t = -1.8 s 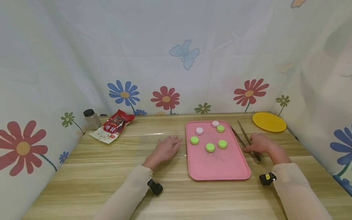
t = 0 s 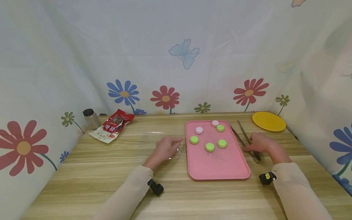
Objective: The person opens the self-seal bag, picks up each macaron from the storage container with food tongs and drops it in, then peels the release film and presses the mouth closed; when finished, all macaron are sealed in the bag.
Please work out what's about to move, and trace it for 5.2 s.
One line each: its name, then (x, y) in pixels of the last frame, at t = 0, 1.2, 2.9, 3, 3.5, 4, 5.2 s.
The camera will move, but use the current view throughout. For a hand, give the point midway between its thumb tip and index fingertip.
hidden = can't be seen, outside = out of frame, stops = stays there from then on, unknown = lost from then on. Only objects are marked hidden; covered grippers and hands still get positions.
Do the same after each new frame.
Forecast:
metal food tongs: (245, 140) (245, 140) (258, 132) (259, 133) (252, 145) (248, 145) (244, 141)
right hand: (242, 147) (242, 147) (264, 140) (264, 140) (258, 147) (254, 145) (249, 143)

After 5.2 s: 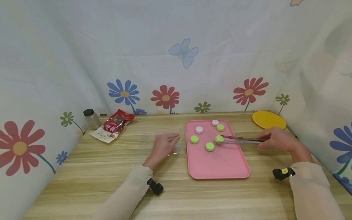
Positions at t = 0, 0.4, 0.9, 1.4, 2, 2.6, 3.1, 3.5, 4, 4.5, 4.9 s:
clear self-seal plastic bag: (162, 145) (162, 145) (161, 145) (161, 143) (161, 137) (162, 137) (162, 144) stops
metal food tongs: (245, 141) (225, 137) (211, 140) (205, 140) (201, 140) (202, 140) (200, 142) (200, 141) (200, 141) (202, 141) (198, 139)
green macaron: (219, 139) (200, 136) (186, 139) (181, 141) (178, 141) (178, 142) (177, 144) (177, 143) (176, 144) (177, 142) (173, 140)
right hand: (250, 142) (231, 139) (216, 141) (209, 142) (205, 141) stops

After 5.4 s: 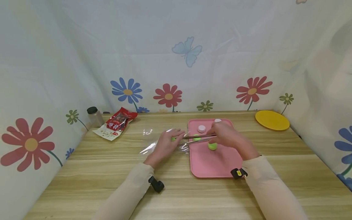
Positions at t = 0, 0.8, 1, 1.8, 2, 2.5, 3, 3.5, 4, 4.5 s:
clear self-seal plastic bag: (163, 141) (164, 137) (162, 139) (166, 139) (166, 138) (166, 137) (168, 132) (168, 139) stops

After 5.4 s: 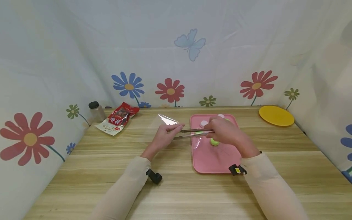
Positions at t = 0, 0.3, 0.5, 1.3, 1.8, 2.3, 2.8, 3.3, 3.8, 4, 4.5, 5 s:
metal food tongs: (194, 133) (191, 136) (191, 136) (189, 134) (197, 134) (201, 138) (212, 133) (238, 121) (247, 125) (247, 125) (246, 121) (221, 126)
green macaron: (226, 121) (226, 121) (226, 121) (226, 121) (226, 121) (226, 121) (226, 121) (226, 121) (226, 121) (227, 122) (224, 117) (198, 126)
right hand: (201, 135) (200, 138) (199, 138) (198, 136) (207, 136) (209, 139) (219, 135) (244, 126) (252, 129) (253, 130) (253, 126) (230, 127)

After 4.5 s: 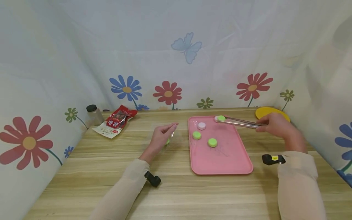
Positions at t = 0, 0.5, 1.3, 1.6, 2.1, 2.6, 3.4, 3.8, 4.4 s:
metal food tongs: (242, 122) (218, 127) (191, 130) (188, 130) (185, 130) (184, 130) (182, 131) stops
green macaron: (220, 119) (194, 127) (173, 131) (171, 131) (168, 130) (165, 129) hidden hidden hidden
right hand: (249, 127) (226, 128) (198, 133) (194, 133) (192, 135) (190, 134) (188, 136) (187, 134) (185, 133)

